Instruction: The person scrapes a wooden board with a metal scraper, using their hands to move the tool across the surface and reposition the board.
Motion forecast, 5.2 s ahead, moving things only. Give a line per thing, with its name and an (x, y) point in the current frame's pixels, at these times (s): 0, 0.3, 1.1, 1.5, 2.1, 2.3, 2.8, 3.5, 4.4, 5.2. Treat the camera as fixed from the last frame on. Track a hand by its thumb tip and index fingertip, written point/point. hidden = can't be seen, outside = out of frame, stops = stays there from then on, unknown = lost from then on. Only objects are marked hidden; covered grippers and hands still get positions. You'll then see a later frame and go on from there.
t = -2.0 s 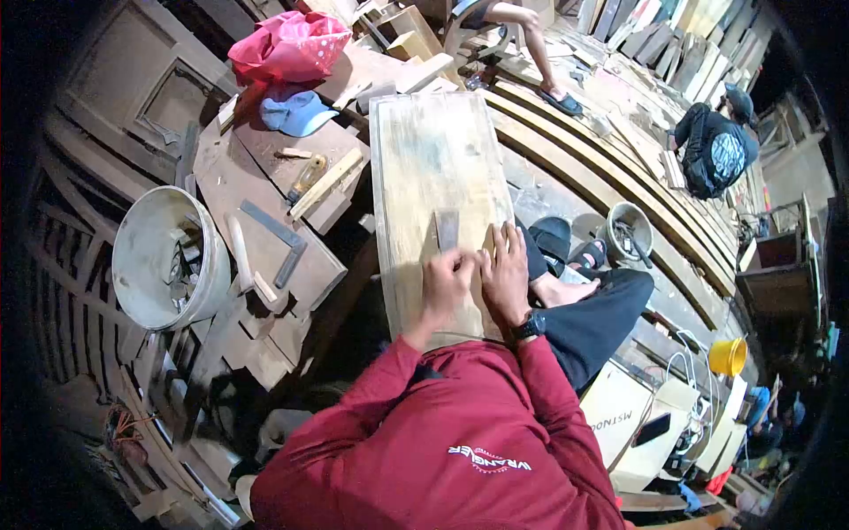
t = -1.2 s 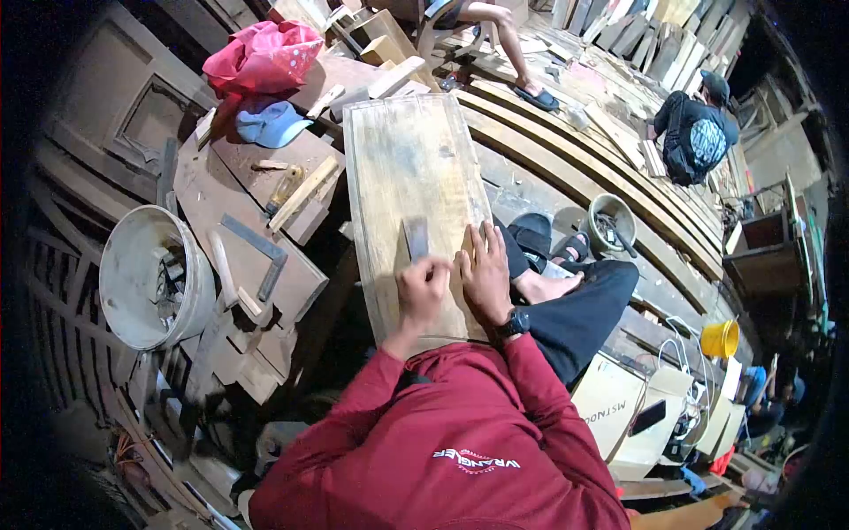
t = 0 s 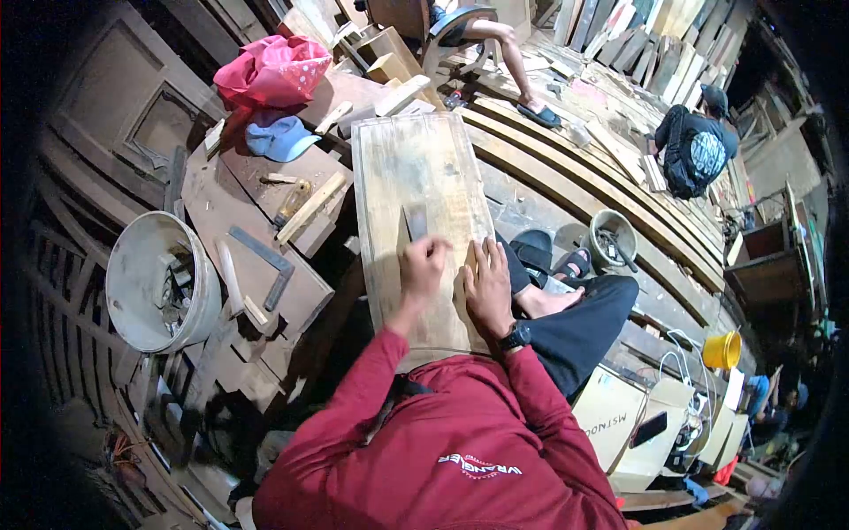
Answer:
metal scraper: (417, 225) (422, 227) (423, 251) (424, 261) (429, 250) (427, 245) (428, 267) (421, 230) (426, 263) (416, 271)
left hand: (440, 242)/(447, 246) (441, 242)/(449, 245) (444, 264)/(451, 268) (444, 276)/(452, 281) (449, 269)/(458, 272) (448, 263)/(454, 265) (450, 285)/(457, 289) (443, 246)/(450, 251) (449, 282)/(456, 287) (440, 294)/(446, 296)

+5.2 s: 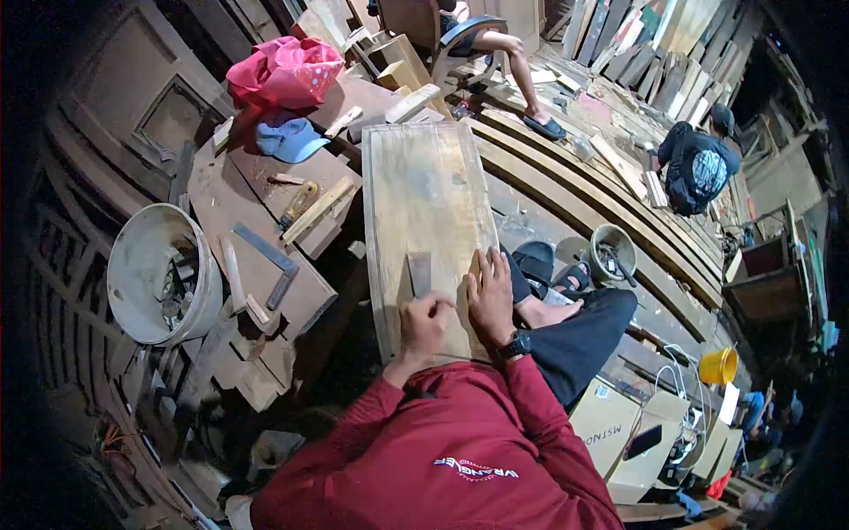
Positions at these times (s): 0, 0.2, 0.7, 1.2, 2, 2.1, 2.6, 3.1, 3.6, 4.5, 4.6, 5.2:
metal scraper: (421, 277) (417, 228) (420, 257) (429, 287) (416, 218) (419, 229) (422, 214) (428, 222) (428, 229) (435, 258) (434, 269) (434, 261)
left hand: (443, 300)/(449, 303) (443, 244)/(450, 245) (440, 277)/(448, 279) (442, 312)/(449, 314) (438, 235)/(445, 237) (434, 246)/(443, 249) (444, 229)/(452, 231) (451, 240)/(456, 242) (452, 246)/(458, 250) (453, 278)/(459, 281) (452, 293)/(460, 297) (452, 283)/(459, 286)

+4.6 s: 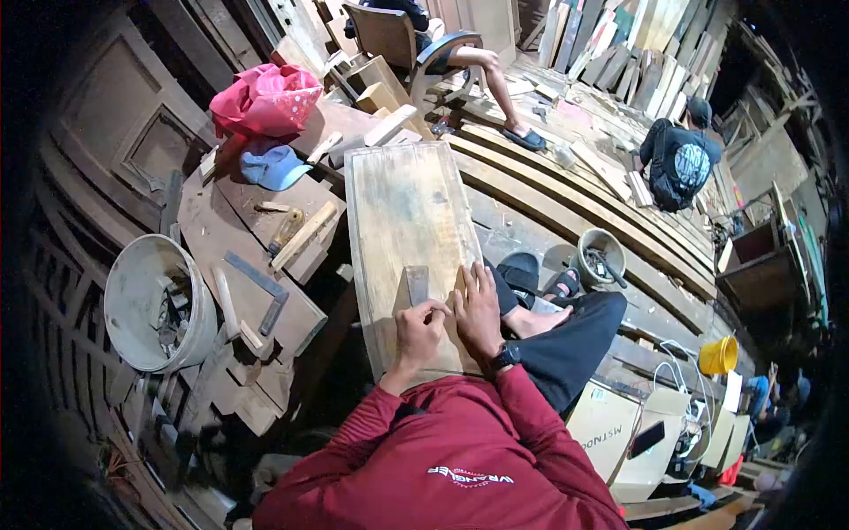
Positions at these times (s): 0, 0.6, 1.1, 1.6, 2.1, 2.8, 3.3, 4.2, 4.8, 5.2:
metal scraper: (418, 288) (418, 280) (413, 272) (416, 257) (410, 237) (408, 244) (402, 274) (412, 271) (413, 267) (424, 305)
wide wooden board: (413, 254) (418, 250) (423, 246) (438, 248) (414, 245) (411, 245) (411, 246) (413, 249) stops
left hand: (437, 310)/(445, 313) (436, 300)/(443, 302) (430, 290)/(438, 292) (427, 268)/(435, 272) (430, 250)/(439, 252) (426, 259)/(435, 262) (416, 298)/(427, 300) (435, 288)/(441, 292) (436, 282)/(442, 284) (445, 325)/(451, 327)

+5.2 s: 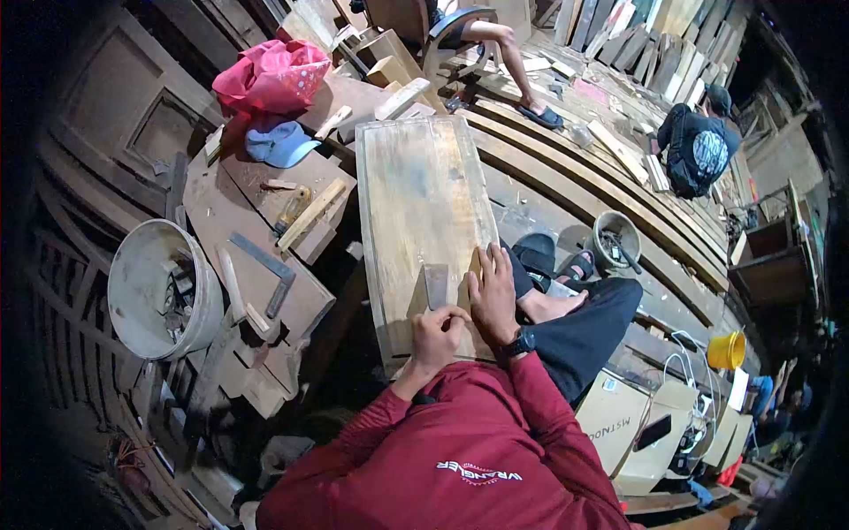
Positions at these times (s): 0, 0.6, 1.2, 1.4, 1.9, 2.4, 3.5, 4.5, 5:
metal scraper: (436, 289) (431, 276) (432, 263) (417, 197) (420, 213) (426, 226) (421, 203) (416, 179) (429, 172)
left hand: (458, 311)/(464, 313) (454, 299)/(461, 303) (456, 287)/(460, 291) (443, 210)/(449, 213) (444, 227)/(451, 229) (449, 243)/(457, 246) (446, 213)/(454, 220) (433, 182)/(441, 185) (458, 173)/(464, 177)

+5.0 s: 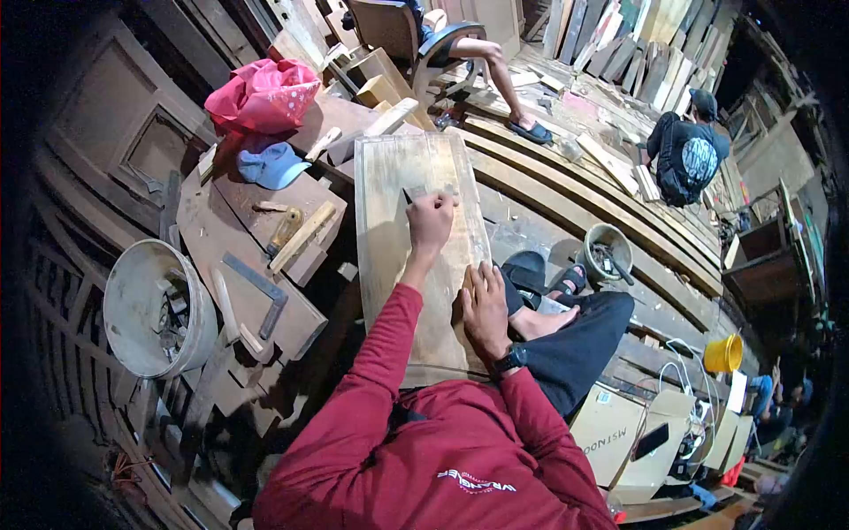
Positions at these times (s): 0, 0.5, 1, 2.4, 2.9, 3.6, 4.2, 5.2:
metal scraper: (417, 195) (430, 228) (430, 240) (402, 188) (409, 204) (402, 199) (409, 204) (415, 209)
left hand: (445, 195)/(452, 198) (452, 242)/(458, 238) (368, 289)/(349, 282) (395, 333)/(397, 341) (395, 322)/(397, 324) (394, 333)/(396, 342) (396, 330)/(397, 335) (399, 331)/(399, 336)
right hand: (467, 292)/(473, 267) (449, 266)/(455, 247) (437, 273)/(440, 246) (408, 203)/(408, 193) (416, 225)/(412, 210) (403, 220)/(406, 209) (412, 226)/(412, 213) (418, 234)/(417, 220)

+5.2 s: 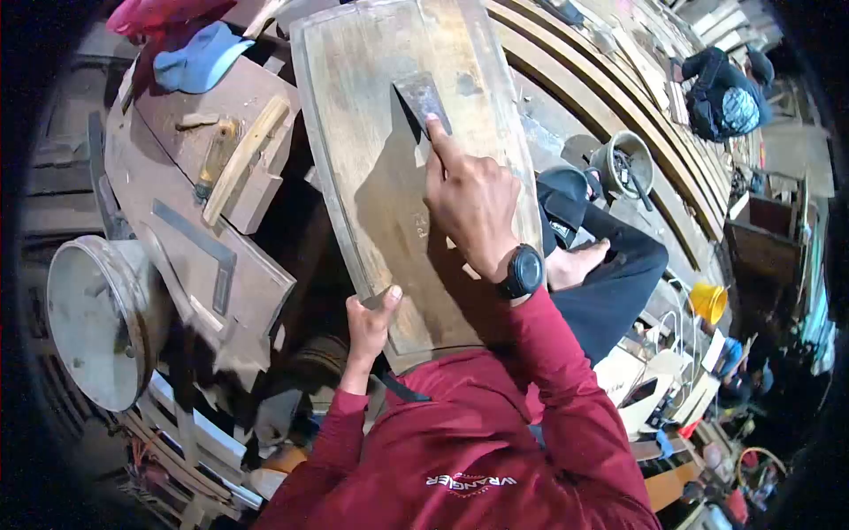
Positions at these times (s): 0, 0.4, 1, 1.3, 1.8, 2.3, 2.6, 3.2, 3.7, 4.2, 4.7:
metal scraper: (427, 110) (402, 48) (437, 113) (408, 31) (415, 26) (413, 29) (425, 67) (435, 108) (450, 163) (443, 124) (425, 79)
right hand: (432, 155)/(430, 128) (413, 85)/(409, 64) (450, 164)/(445, 129) (418, 62)/(412, 35) (424, 57)/(420, 34) (423, 65)/(419, 44) (434, 117)/(432, 83) (439, 161)/(439, 123) (460, 225)/(459, 177) (452, 179)/(451, 139) (434, 127)/(431, 93)

